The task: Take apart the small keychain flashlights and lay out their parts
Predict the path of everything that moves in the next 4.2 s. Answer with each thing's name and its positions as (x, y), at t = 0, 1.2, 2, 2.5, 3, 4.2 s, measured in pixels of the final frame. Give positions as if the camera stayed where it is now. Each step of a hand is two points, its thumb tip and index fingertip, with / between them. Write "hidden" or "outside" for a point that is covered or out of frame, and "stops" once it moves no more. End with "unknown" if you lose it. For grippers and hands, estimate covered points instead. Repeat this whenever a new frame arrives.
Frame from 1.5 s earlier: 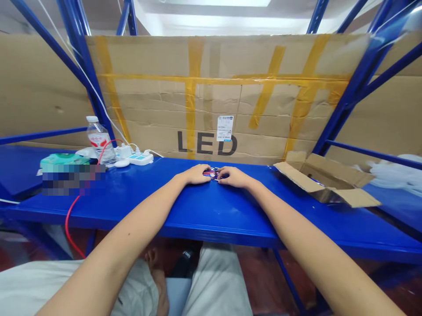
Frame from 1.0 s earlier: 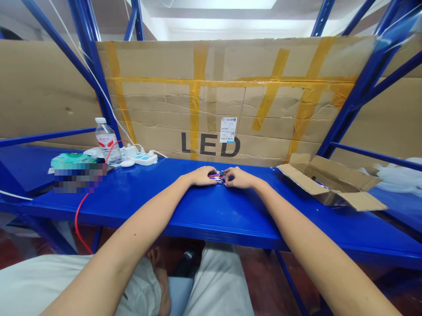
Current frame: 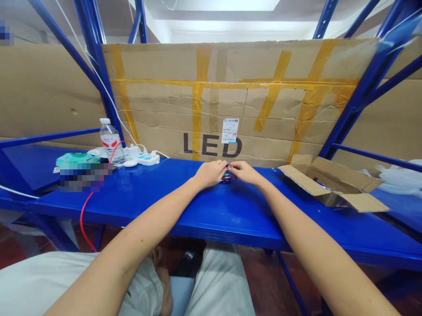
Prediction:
purple flashlight body: (226, 167) (226, 173) (221, 174) (219, 179) (206, 181) (200, 187)
purple carabiner with end cap: (230, 168) (229, 173) (229, 176) (227, 181) (227, 182) hidden
left hand: (226, 170)/(225, 168) (225, 174)/(224, 176) (219, 174)/(220, 176) (213, 184)/(216, 187) (205, 185)/(206, 183) (226, 173)/(225, 171)
right hand: (227, 169)/(231, 174) (225, 175)/(224, 179) (230, 177)/(231, 181) (228, 186)/(227, 188) (228, 188)/(226, 188) (221, 172)/(226, 177)

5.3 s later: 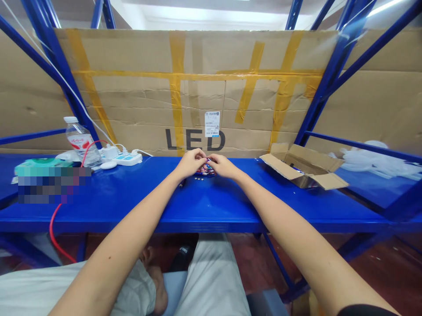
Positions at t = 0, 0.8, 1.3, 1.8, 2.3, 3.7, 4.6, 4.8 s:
left hand: (207, 160)/(206, 159) (207, 158)/(204, 157) (205, 160)/(208, 161) (203, 156)/(204, 156) (206, 161)/(207, 162) (187, 180)/(187, 175) (191, 185)/(191, 175) (191, 183)/(191, 176)
right hand: (207, 161)/(205, 164) (208, 162)/(205, 165) (209, 162)/(210, 168) (207, 158)/(208, 158) (208, 162)/(209, 164) (215, 184)/(220, 181) stops

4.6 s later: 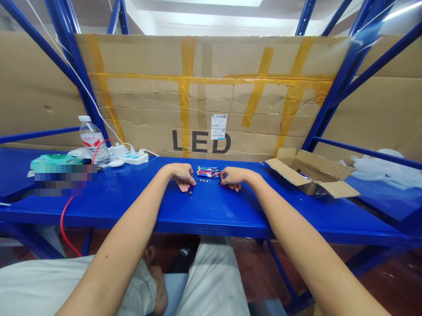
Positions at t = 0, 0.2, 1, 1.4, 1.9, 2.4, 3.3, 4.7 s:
left hand: (195, 186)/(195, 176) (196, 185)/(196, 178) (190, 178)/(191, 177) (192, 181)/(193, 181) (193, 183)/(193, 182) (192, 183)/(192, 182) (200, 178)/(202, 180) (201, 176)/(202, 178)
right hand: (222, 187)/(224, 185) (223, 187)/(224, 185) (220, 183)/(223, 183) (221, 184)/(221, 184) (219, 184)/(222, 184) (219, 184)/(221, 183) (212, 181)/(207, 183) (214, 179)/(211, 180)

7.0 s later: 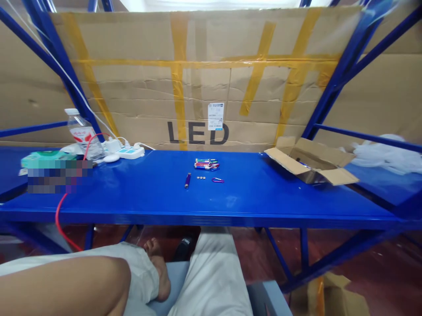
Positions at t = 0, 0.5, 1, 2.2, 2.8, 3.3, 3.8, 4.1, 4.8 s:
blue flashlight body: hidden hidden hidden (206, 160) (209, 159) (208, 161) (203, 165) (197, 166) hidden

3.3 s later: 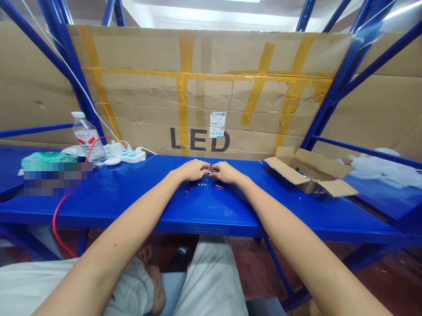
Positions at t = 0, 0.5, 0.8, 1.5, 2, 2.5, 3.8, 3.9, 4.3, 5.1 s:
blue flashlight body: (208, 168) (203, 172) (197, 172) hidden hidden hidden (178, 181) (177, 182) (177, 184) (183, 187)
left hand: (207, 171)/(208, 174) (202, 177)/(204, 177) (196, 175)/(197, 175) (202, 173)/(200, 175) (202, 179)/(201, 179) (201, 181)/(203, 180) (184, 179)/(180, 177) (183, 180)/(179, 176) (184, 181)/(180, 177) (189, 185)/(187, 179)

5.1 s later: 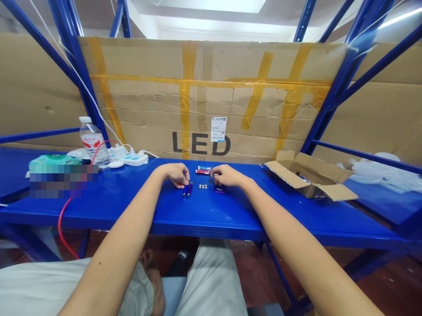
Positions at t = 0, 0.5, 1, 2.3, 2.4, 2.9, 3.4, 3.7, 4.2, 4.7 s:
blue carabiner with end cap: (214, 176) (213, 175) (211, 170) (210, 160) (210, 161) (211, 163) (211, 167) (215, 170) (218, 183) (218, 185)
left hand: (190, 188)/(189, 182) (189, 188)/(189, 181) (206, 169)/(207, 166) (206, 161)/(207, 160) (207, 161)/(208, 160) (210, 164)/(212, 162) (211, 164)/(211, 165) (202, 160)/(203, 157) (191, 172)/(192, 172) (185, 178)/(186, 179)
right hand: (217, 179)/(211, 179) (217, 179)/(211, 181) (210, 172)/(211, 177) (211, 158)/(214, 158) (211, 159)/(213, 159) (211, 163)/(213, 164) (211, 167)/(212, 167) (217, 170)/(213, 170) (221, 184)/(224, 183) (222, 184)/(218, 185)

